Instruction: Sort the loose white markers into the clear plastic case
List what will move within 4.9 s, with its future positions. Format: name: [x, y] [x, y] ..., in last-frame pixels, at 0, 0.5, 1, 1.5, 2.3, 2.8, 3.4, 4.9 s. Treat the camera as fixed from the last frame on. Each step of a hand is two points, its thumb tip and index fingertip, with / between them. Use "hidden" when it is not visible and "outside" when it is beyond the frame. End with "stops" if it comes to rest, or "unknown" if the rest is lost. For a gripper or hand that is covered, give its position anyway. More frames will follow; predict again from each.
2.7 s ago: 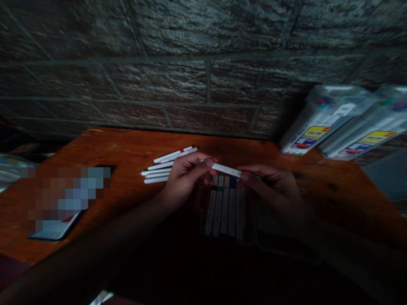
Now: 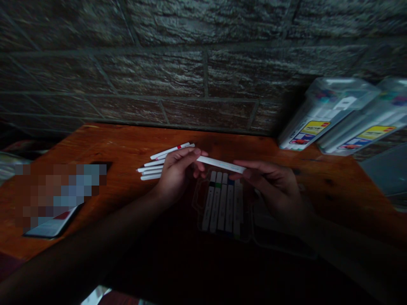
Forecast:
white marker with green band: [223, 165] [223, 166] [227, 166] [233, 158] [233, 160] [235, 162] [233, 174] [229, 170]
left hand: [204, 151]/[208, 155] [204, 150]/[208, 155] [206, 150]/[209, 161] [208, 158]/[218, 151] [210, 161]/[222, 155] [213, 161]/[219, 158] [225, 177]/[217, 178] [215, 165]/[214, 165]
right hand: [242, 169]/[233, 163] [241, 174]/[231, 164] [234, 178]/[231, 163] [249, 158]/[248, 152] [251, 158]/[249, 154] [250, 161]/[247, 159] [232, 177]/[240, 173] [234, 173]/[232, 170]

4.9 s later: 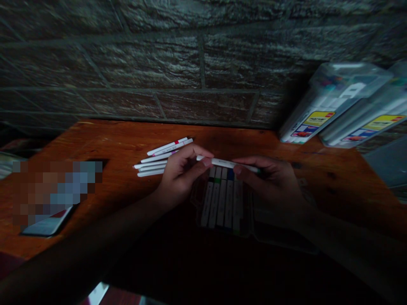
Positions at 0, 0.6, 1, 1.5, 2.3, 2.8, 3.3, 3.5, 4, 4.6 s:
white marker with green band: [228, 164] [223, 156] [222, 155] [222, 155] [230, 156] [232, 156] [235, 155] [234, 156] [231, 158] [230, 160]
left hand: [213, 159]/[212, 159] [204, 151]/[205, 149] [202, 149]/[202, 146] [202, 148]/[203, 147] [205, 150]/[216, 150] [205, 156]/[218, 148] [212, 159]/[220, 146] [209, 156]/[217, 146] [207, 151]/[212, 153] [216, 159]/[211, 158]
right hand: [233, 168]/[231, 164] [240, 161]/[235, 154] [242, 163]/[236, 151] [246, 161]/[237, 151] [253, 148]/[245, 151] [253, 147]/[246, 151] [253, 146]/[247, 152] [253, 147]/[246, 154] [251, 150]/[244, 157] [247, 151]/[240, 157]

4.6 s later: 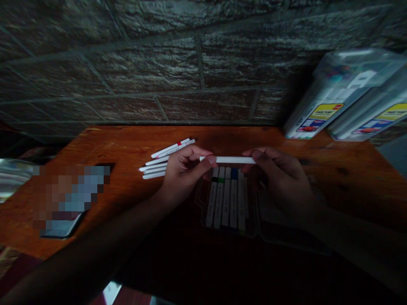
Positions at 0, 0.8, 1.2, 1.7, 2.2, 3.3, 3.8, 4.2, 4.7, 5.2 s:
white marker with green band: [233, 159] [233, 171] [236, 175] [230, 165] [229, 159] [228, 153] [228, 151] [229, 152] stops
left hand: [219, 159]/[213, 159] [228, 174]/[218, 173] [231, 182]/[222, 182] [219, 159]/[216, 163] [212, 152]/[210, 157] [203, 143]/[212, 147] [202, 147]/[213, 147] [201, 147]/[216, 143] [201, 154]/[220, 147] [204, 150]/[214, 147]
right hand: [250, 150]/[243, 156] [232, 174]/[237, 172] [230, 179]/[243, 177] [234, 169]/[235, 166] [241, 160]/[234, 159] [251, 149]/[242, 157] [248, 148]/[242, 161] [248, 145]/[241, 162] stops

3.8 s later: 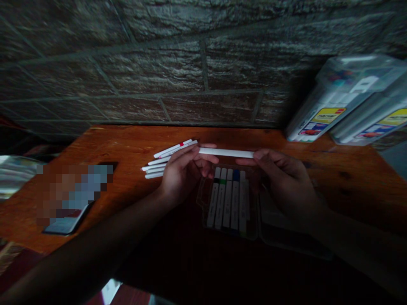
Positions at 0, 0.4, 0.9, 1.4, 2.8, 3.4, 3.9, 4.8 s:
white marker with green band: [230, 152] [231, 154] [232, 155] [232, 155] [233, 172] [240, 180] [235, 175] [228, 160]
left hand: [205, 148]/[215, 148] [203, 148]/[218, 145] [204, 155]/[222, 149] [206, 151]/[217, 149] [227, 171]/[224, 170] [231, 183]/[234, 181] [225, 174]/[229, 173] [206, 150]/[212, 151]
right hand: [250, 151]/[244, 163] [250, 147]/[242, 163] [250, 149]/[242, 165] [249, 147]/[241, 166] [232, 173]/[233, 175] [229, 183]/[240, 189] [231, 181]/[237, 185] [244, 163]/[238, 158]

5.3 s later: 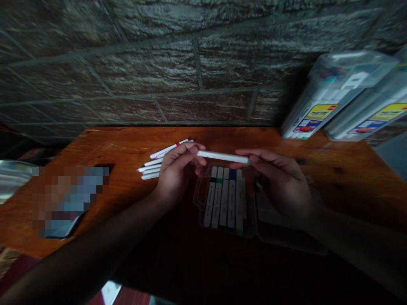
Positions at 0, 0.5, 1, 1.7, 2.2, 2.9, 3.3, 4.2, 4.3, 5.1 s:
white marker with green band: [225, 157] [224, 154] [224, 154] [225, 153] [225, 156] [225, 156] [226, 157] [223, 158] [224, 157] [228, 171]
left hand: [201, 148]/[205, 148] [195, 146]/[206, 146] [195, 150]/[210, 145] [198, 148]/[210, 144] [198, 152]/[209, 148] [200, 149]/[210, 146] [205, 153]/[210, 149] [198, 146]/[209, 148] [200, 149]/[210, 147] [223, 169]/[215, 170]
right hand: [247, 156]/[237, 152] [248, 152]/[239, 151] [248, 150]/[242, 152] [247, 147]/[244, 155] [246, 149]/[242, 160] [244, 149]/[240, 159] [244, 150]/[240, 161] [242, 152]/[239, 164] [242, 151]/[240, 167] [228, 173]/[229, 172]

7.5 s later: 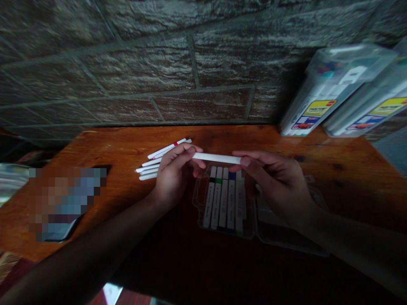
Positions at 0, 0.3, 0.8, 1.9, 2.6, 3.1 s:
left hand: [198, 148]/[203, 151] [198, 147]/[202, 151] [197, 146]/[202, 150] [194, 144]/[205, 146] [188, 151]/[209, 147] [192, 150]/[208, 148]
right hand: [238, 158]/[232, 156] [243, 152]/[234, 151] [240, 151]/[234, 151] [244, 147]/[237, 151] stops

